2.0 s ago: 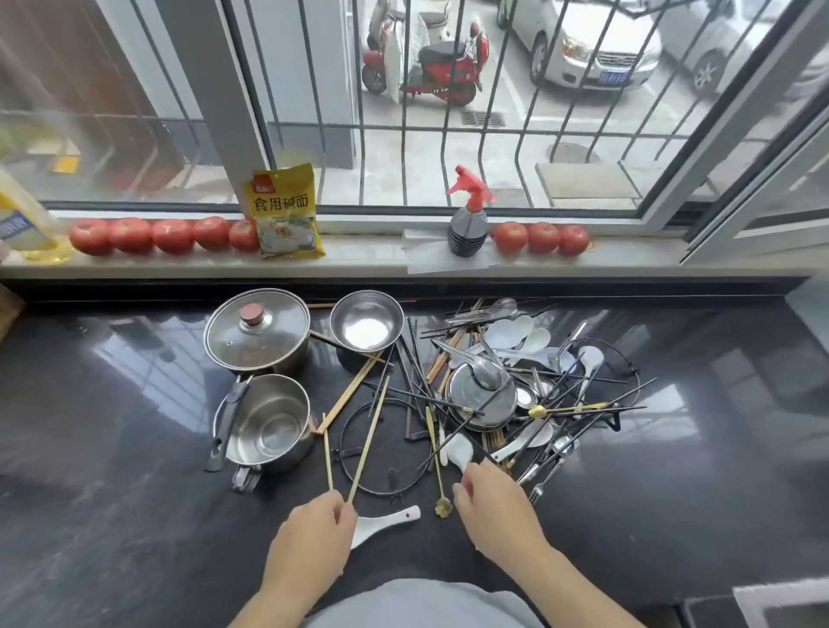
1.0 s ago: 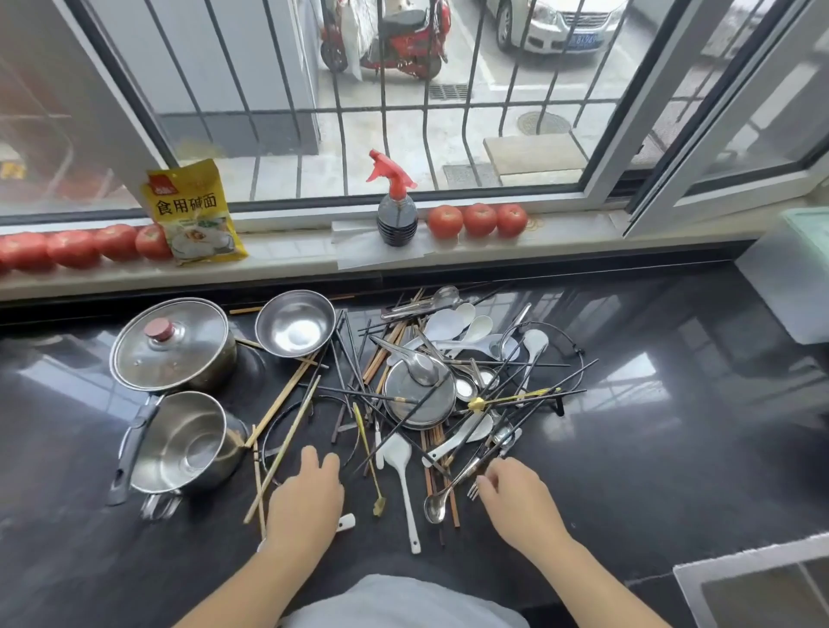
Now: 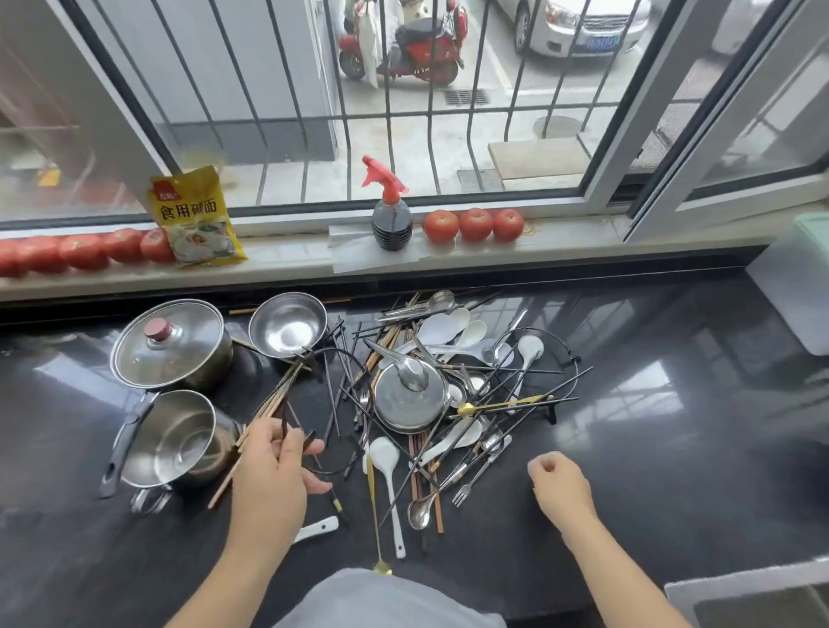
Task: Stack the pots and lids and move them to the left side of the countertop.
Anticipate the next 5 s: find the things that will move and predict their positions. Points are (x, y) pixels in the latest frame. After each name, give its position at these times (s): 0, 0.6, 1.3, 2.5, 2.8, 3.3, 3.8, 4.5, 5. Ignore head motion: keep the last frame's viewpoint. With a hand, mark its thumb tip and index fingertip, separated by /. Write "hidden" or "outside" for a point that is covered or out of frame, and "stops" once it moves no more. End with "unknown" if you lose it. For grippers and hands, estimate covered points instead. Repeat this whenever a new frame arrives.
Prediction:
black wire ring pot stand: (324, 412) (336, 394) (338, 398) outside outside outside (25, 584) (28, 571) (30, 575)
black wire ring pot stand: (536, 369) (540, 367) (620, 313) (186, 603) (21, 610) (18, 580) stops
left hand: (289, 432)/(299, 441) (306, 407)/(314, 413) (306, 411)/(314, 419) outside outside outside outside outside outside
right hand: (539, 467)/(530, 472) (564, 408)/(556, 395) (650, 350)/(637, 350) (251, 594)/(256, 583) (90, 605)/(82, 605) (80, 550)/(84, 560) (71, 580)/(67, 574) (70, 566)/(85, 547) (67, 572)/(96, 543)

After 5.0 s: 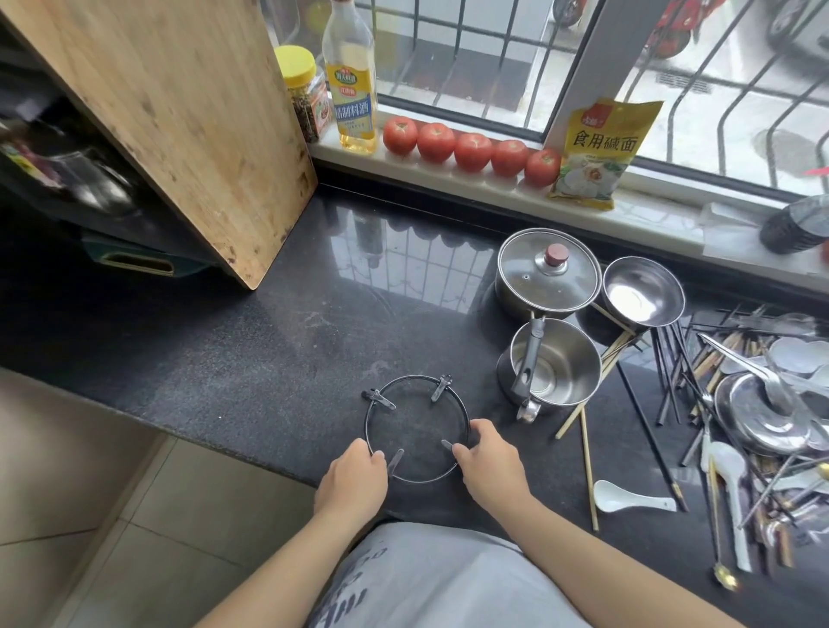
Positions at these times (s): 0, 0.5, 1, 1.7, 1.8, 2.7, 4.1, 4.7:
left hand: (371, 448)/(367, 471) (372, 446)/(365, 460) (367, 408)/(376, 391) (367, 413)/(372, 394) (371, 411)/(373, 395) (378, 406)/(377, 400) (398, 486)/(400, 482) (386, 450)/(376, 444)
right hand: (457, 443)/(466, 426) (457, 437)/(469, 415) (456, 450)/(467, 417) (458, 442)/(467, 410) (459, 441)/(466, 410) (468, 452)/(461, 443) (466, 452)/(468, 448) (475, 446)/(473, 444)

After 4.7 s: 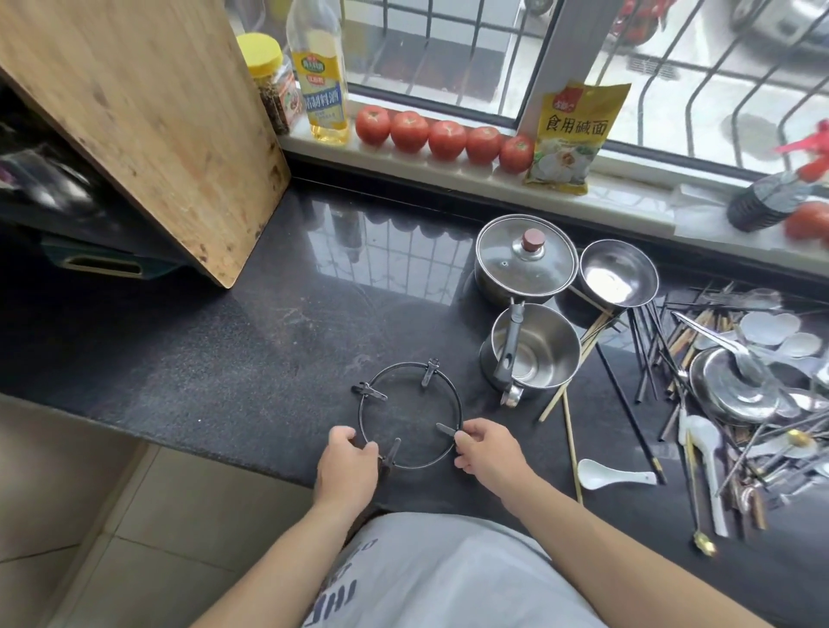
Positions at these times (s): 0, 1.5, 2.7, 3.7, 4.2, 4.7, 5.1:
black wire ring pot stand: (409, 416) (369, 345) (310, 212) stops
black wire ring pot stand: (409, 417) (369, 348) (310, 216) stops
saucepan with glass lid: (526, 260) (472, 201) (342, 185) (304, 172) stops
steel mug pot with handle: (534, 348) (534, 348) (534, 348) (534, 348) (534, 348) (568, 343) (586, 334)
round flat steel lid: (738, 385) (738, 385) (738, 385) (738, 385) (738, 385) (741, 371) (751, 372)
left hand: (372, 443)/(362, 438) (329, 366)/(333, 376) (296, 294)/(286, 286) (289, 362)/(255, 315) (488, 384)/(471, 372) (526, 394)/(512, 382) (506, 390)/(482, 364)
right hand: (461, 434)/(459, 431) (483, 282)/(489, 272) (366, 240)/(373, 233) (389, 249)/(376, 247) (616, 422)/(601, 411) (698, 367)/(777, 364) (709, 370)/(793, 360)

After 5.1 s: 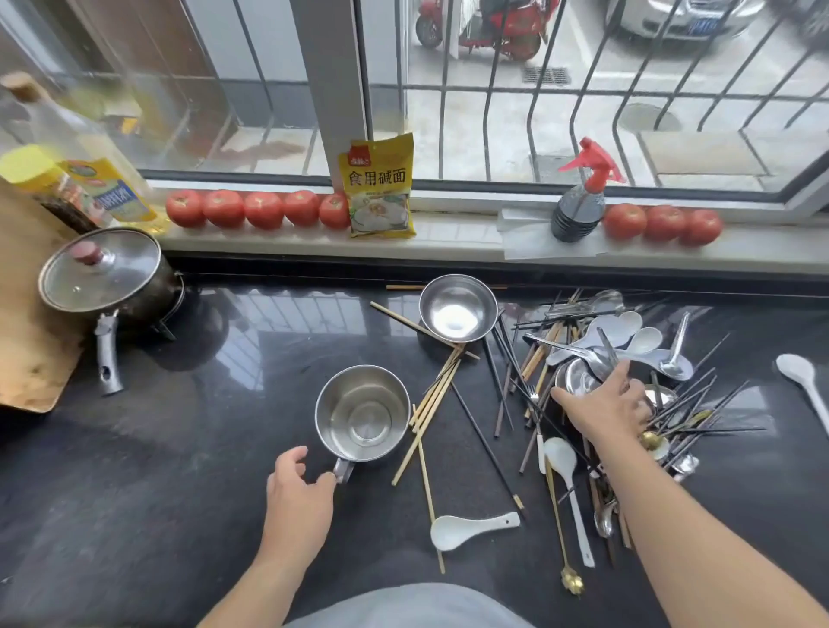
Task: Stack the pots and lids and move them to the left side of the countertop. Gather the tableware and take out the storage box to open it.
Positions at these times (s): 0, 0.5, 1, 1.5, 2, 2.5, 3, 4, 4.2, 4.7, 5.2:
steel mug pot with handle: (363, 414) (363, 414) (363, 414) (363, 414) (363, 414) (363, 414) (363, 414) (212, 297) (216, 298) stops
round flat steel lid: (589, 385) (430, 447) (364, 403) (339, 406) (302, 409) (302, 409) hidden hidden hidden hidden hidden
small steel bowl: (457, 308) (457, 308) (457, 308) (459, 308) (379, 372) (328, 371) (345, 413) (211, 277) stops
short white ceramic soup spoon: (470, 528) (470, 528) (470, 528) (470, 528) (470, 528) (470, 528) (470, 528) (470, 528) (470, 528) (470, 528) (588, 561)
long white spoon: (569, 489) (569, 489) (569, 489) (569, 489) (569, 489) (569, 489) (569, 489) (569, 489) (569, 489) (569, 489) (590, 462)
light wooden chopstick: (429, 492) (429, 492) (429, 492) (429, 492) (429, 492) (429, 492) (429, 492) (429, 492) (429, 492) (425, 441) (555, 424)
left hand: (326, 471)/(305, 444) (469, 509)/(435, 378) (409, 432)/(384, 358) (382, 445)/(363, 367) (350, 366)/(378, 355) (275, 351)/(296, 366) (348, 402)/(326, 400) (215, 299)/(223, 250) (216, 301)/(221, 250) (357, 474)/(358, 439) (433, 455)/(427, 425)
right hand: (552, 390)/(625, 363) (440, 421)/(398, 419) (464, 418)/(453, 424) (478, 329)/(475, 341) (406, 412)/(411, 429) (351, 419)/(360, 451) (434, 432)/(423, 442) (384, 400)/(376, 410) (377, 414)/(370, 420) (406, 517)/(403, 471) (527, 456)/(536, 418)

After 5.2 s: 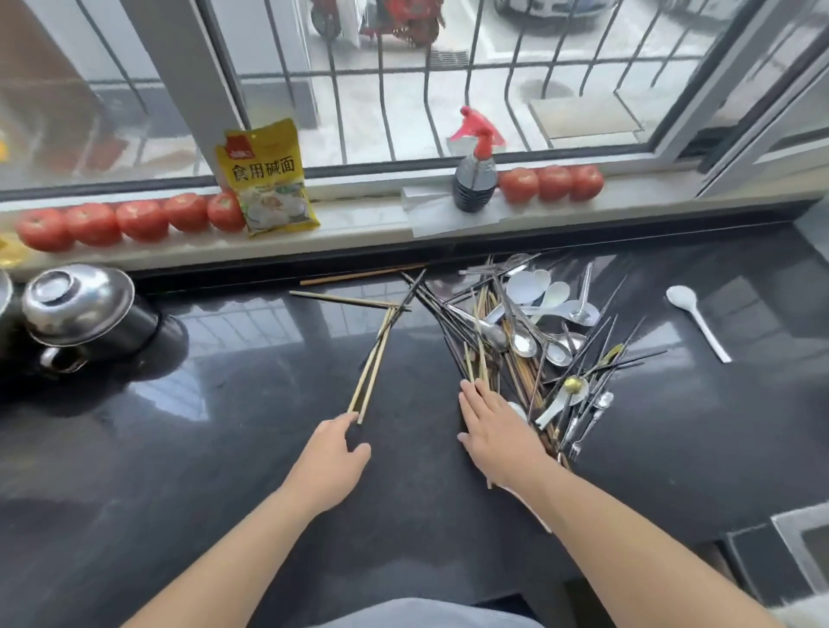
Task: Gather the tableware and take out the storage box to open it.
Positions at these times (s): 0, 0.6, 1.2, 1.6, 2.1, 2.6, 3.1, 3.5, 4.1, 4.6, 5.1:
short white ceramic soup spoon: (528, 509) (515, 498) (515, 498) (515, 498) (515, 498) (528, 424) (518, 414) stops
long white spoon: (518, 417) hidden hidden (526, 413) (535, 422) (529, 395) stops
long white spoon: (697, 319) (697, 319) (697, 319) (697, 319) (697, 319) (697, 319) (697, 319) (697, 319) (679, 319) (634, 309) (634, 309)
long gold flower spoon: hidden hidden hidden hidden hidden (581, 458) (562, 451) stops
bunch of light wooden chopsticks: (372, 363) (440, 358) (468, 386) (468, 386) (493, 382) (471, 384) (471, 384) (471, 384) (479, 348) (472, 365) (472, 365)
light wooden chopstick: (484, 388) (456, 406) (456, 406) (456, 406) (456, 406) hidden hidden hidden hidden hidden hidden
light wooden chopstick: (347, 300) (347, 300) (373, 305) (388, 357) (478, 349) hidden hidden hidden hidden hidden hidden
brown wooden chopstick: (363, 274) (363, 274) (376, 273) (401, 316) (472, 328) hidden hidden hidden hidden hidden hidden
pile of dark chopsticks and spoons: (538, 352) (541, 340) (537, 344) (536, 342) (545, 347) (543, 341) (543, 341) (543, 341) (543, 341) (547, 343) (546, 331)
left hand: (365, 443)/(358, 415) (429, 376)/(409, 349) (347, 300)/(347, 271) (400, 329)/(393, 323) (477, 347)/(468, 331) (437, 488)/(419, 451) (453, 484)/(434, 451) (471, 412)/(438, 384) (536, 386)/(502, 363) (611, 379)/(583, 350) (779, 283)/(795, 280)
right hand: (460, 424)/(465, 386) (482, 391)/(471, 364) (489, 378)/(479, 361) (457, 306)/(452, 293) (545, 445)/(538, 425) (548, 450)/(564, 451) (621, 538)/(653, 534) (667, 440)/(668, 428) (677, 367)/(673, 360) (651, 344)/(632, 331) outside

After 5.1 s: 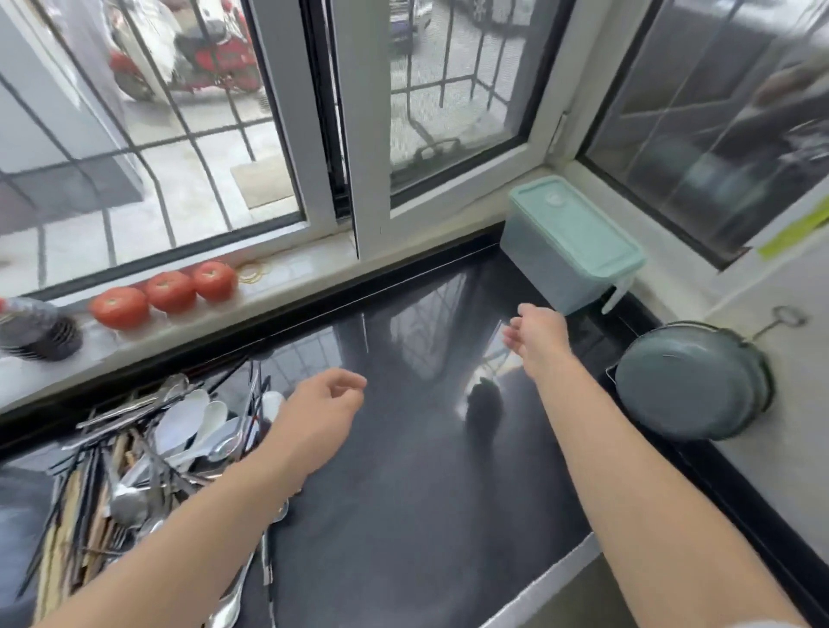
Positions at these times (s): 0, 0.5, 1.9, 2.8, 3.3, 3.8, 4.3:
translucent plastic storage box: (560, 259) (556, 254) outside outside outside outside outside
mint green box lid: (576, 227) (575, 227) outside outside outside outside outside
left hand: (354, 390)/(368, 383) (353, 368)/(367, 360) unknown
right hand: (520, 317)/(518, 314) (593, 276)/(588, 277) outside outside outside unknown

